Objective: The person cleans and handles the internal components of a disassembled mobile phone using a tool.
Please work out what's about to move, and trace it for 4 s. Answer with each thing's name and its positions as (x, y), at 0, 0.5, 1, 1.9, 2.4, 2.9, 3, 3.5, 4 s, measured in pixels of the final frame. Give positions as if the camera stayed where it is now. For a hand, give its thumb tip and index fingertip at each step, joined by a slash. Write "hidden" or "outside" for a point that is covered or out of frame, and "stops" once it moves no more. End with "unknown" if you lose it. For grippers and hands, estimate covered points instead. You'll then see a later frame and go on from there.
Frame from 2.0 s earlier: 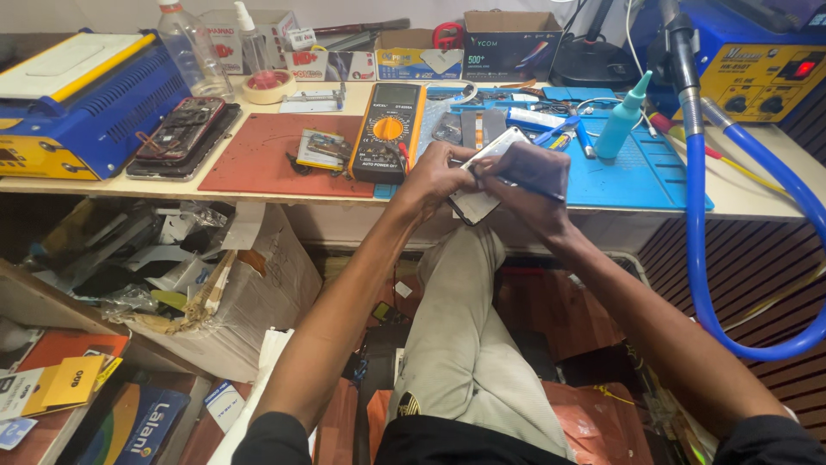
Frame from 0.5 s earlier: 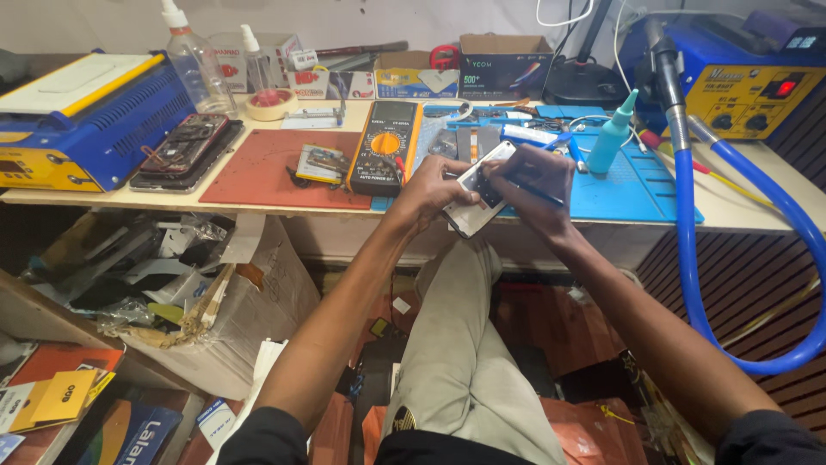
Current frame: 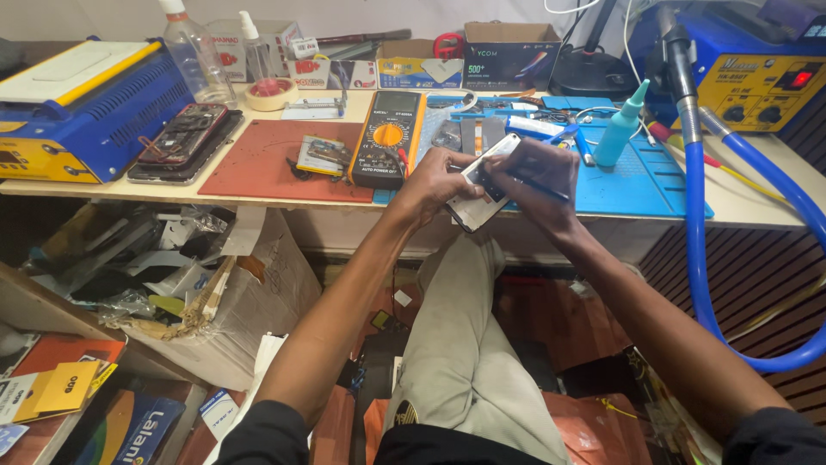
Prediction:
thin black metal tool: (536, 186) (538, 187) (550, 171) (543, 177) (557, 162) (553, 164) (565, 150) (561, 160) (570, 150)
right hand: (492, 168)/(499, 166) (490, 172)/(495, 170) (501, 153)/(508, 154) (498, 160)/(507, 160) (508, 141)/(521, 147) (510, 152)/(519, 148) (516, 139)/(525, 141) (513, 150)/(524, 148) (519, 141)/(530, 139)

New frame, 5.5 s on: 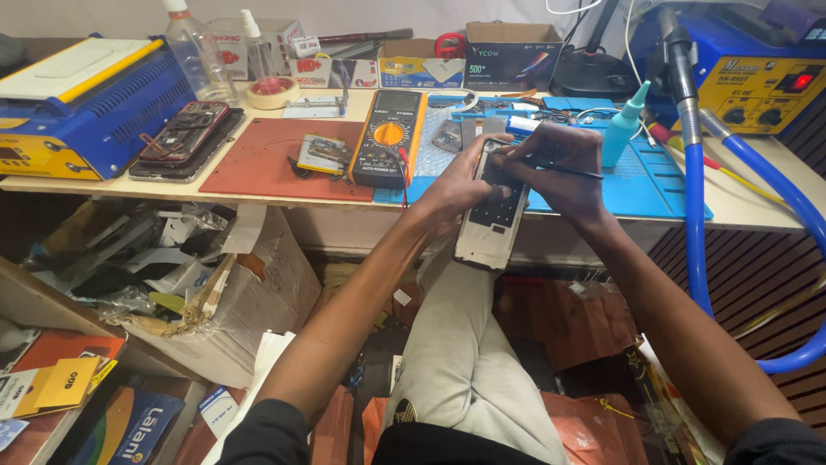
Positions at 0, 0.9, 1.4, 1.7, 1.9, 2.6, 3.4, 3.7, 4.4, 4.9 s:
disassembled phone frame: (494, 204) (495, 213) (496, 214) (497, 217) (496, 214) (501, 216) (493, 182) (479, 169) (483, 184) (481, 168)
thin black metal tool: (564, 169) (559, 168) (532, 189) (525, 194) (523, 193) (575, 162) hidden hidden hidden hidden
left hand: (504, 197)/(509, 142) (505, 200)/(511, 152) (500, 195)/(500, 153) (497, 192)/(481, 156) (491, 193)/(476, 155) (500, 196)/(483, 156) (466, 140)/(462, 124) (397, 89)/(325, 34) (326, 60)/(263, 13) (476, 131)/(487, 117)
right hand: (502, 158)/(511, 155) (500, 157)/(514, 159) (487, 164)/(497, 164) (476, 172)/(487, 171) (480, 169)/(490, 169) (527, 137)/(540, 135) (508, 172)/(502, 150) (493, 153)/(493, 137) (498, 167)/(497, 149) (506, 164)/(502, 154)

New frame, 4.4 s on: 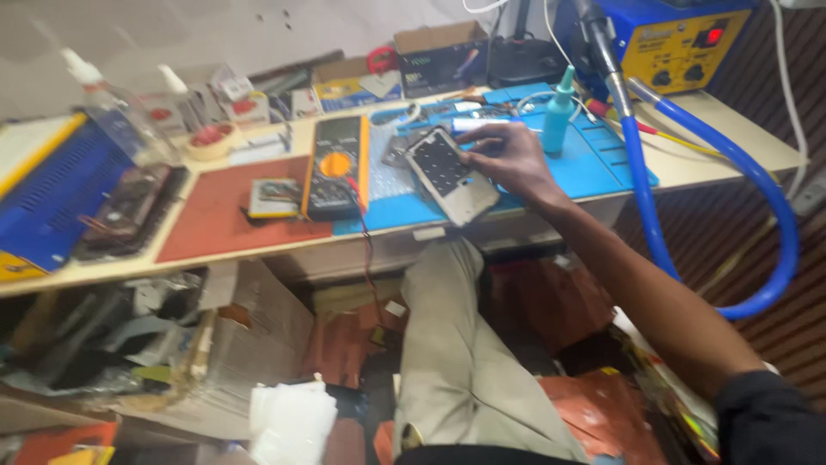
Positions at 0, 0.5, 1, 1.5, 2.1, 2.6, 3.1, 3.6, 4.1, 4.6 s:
disassembled phone frame: (450, 176) (445, 160) (448, 181) (451, 181) (441, 169) (443, 164) (443, 173) (452, 157) stops
blue-handled cleaning brush: (545, 132) (545, 132) hidden hidden (532, 86) (549, 98) (464, 171) (452, 199) (462, 173) (462, 181)
left hand: (271, 65)/(195, 21) (434, 124)/(445, 108) (437, 133)/(447, 119) (424, 126)/(457, 117) (413, 119)/(461, 121) (411, 122)/(446, 101) (427, 135)/(459, 108) (428, 136)/(455, 132) (433, 138)/(454, 138) (434, 140)/(464, 135)
right hand: (464, 157)/(460, 139) (469, 154)/(465, 144) (504, 135)/(496, 125) (557, 132)/(559, 118) (556, 105)/(552, 95) (519, 96)/(504, 81) (436, 187)/(429, 169) (423, 199)/(418, 185) (433, 177)/(433, 165) (434, 193)/(426, 188)

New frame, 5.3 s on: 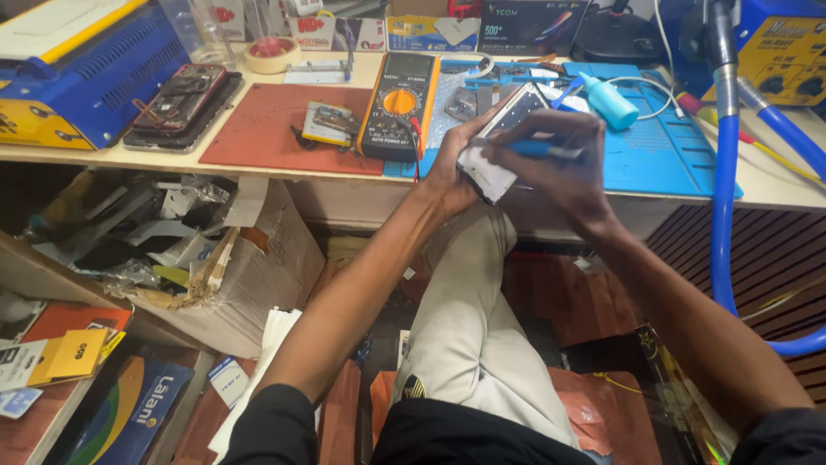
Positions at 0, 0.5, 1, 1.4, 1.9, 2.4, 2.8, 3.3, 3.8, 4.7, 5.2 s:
disassembled phone frame: (505, 139) (501, 146) (514, 138) (505, 150) stops
blue-handled cleaning brush: (529, 149) (535, 150) (523, 174) (547, 145) (567, 124) (552, 138) (566, 127) (593, 107) (579, 116) (603, 98) (591, 110)
left hand: (488, 114)/(520, 114) (488, 115)/(520, 119) (495, 113)/(528, 109) (492, 112)/(523, 120) (492, 115)/(526, 126) (496, 114)/(531, 110) (499, 109)/(537, 112) (499, 117)/(536, 114) (498, 111)/(535, 107) (498, 108)/(536, 89) (501, 106)/(535, 90)
right hand: (493, 155)/(495, 143) (495, 151)/(499, 142) (485, 174)/(490, 163) (507, 155)/(523, 140) (520, 118)/(527, 108) (517, 140)/(523, 130) (526, 129)/(533, 121) (544, 104)/(553, 95) (537, 122)/(546, 111) (564, 100)/(570, 76) (555, 105)/(560, 90)

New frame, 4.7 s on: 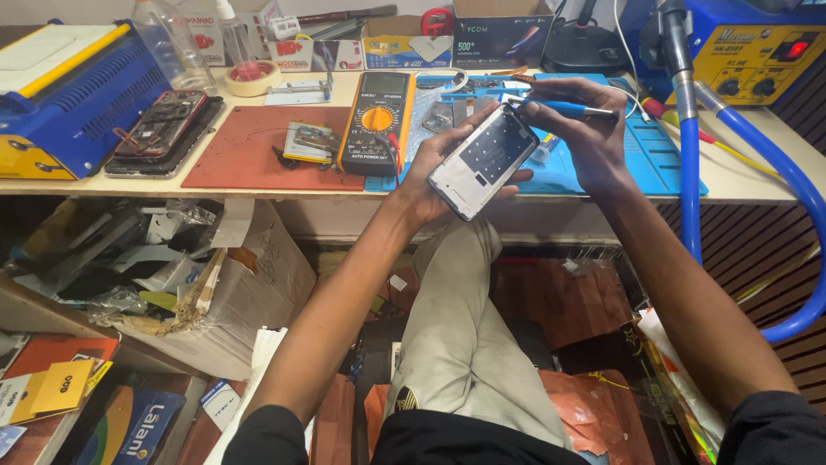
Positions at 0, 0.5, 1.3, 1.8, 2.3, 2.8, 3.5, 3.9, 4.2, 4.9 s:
blue-handled cleaning brush: (565, 107) (555, 120) (555, 118) (562, 119) (538, 131) (545, 123) (544, 130) (533, 140) (534, 143) (533, 147)
right hand: (530, 111)/(534, 89) (521, 116)/(525, 102) (519, 120)/(521, 109) (521, 111)/(530, 104) (501, 131)/(510, 124) (507, 117)/(515, 108) (507, 128)/(511, 120) (494, 139)/(502, 130) (498, 141)/(504, 133) (497, 147)/(503, 138)

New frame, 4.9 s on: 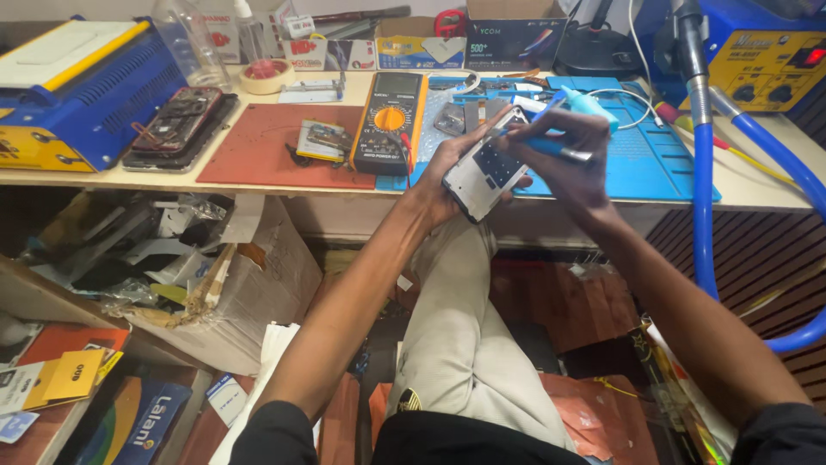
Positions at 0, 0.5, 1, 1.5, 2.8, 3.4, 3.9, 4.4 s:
blue-handled cleaning brush: (545, 147) (563, 123) (535, 155) (548, 138) (505, 187) (505, 169) stops
left hand: (483, 123)/(513, 104) (486, 122)/(515, 107) (482, 117)/(510, 99) (480, 123)/(507, 106) (480, 120)/(504, 103) (477, 125)/(506, 112) (463, 112)/(501, 105) (474, 120)/(503, 103)
right hand: (508, 147)/(515, 138) (521, 121)/(532, 113) (501, 153)/(509, 147) (505, 132)/(512, 127) (473, 193)/(476, 185) (466, 174)/(475, 165) (466, 181)/(468, 167) (465, 169)/(478, 160)

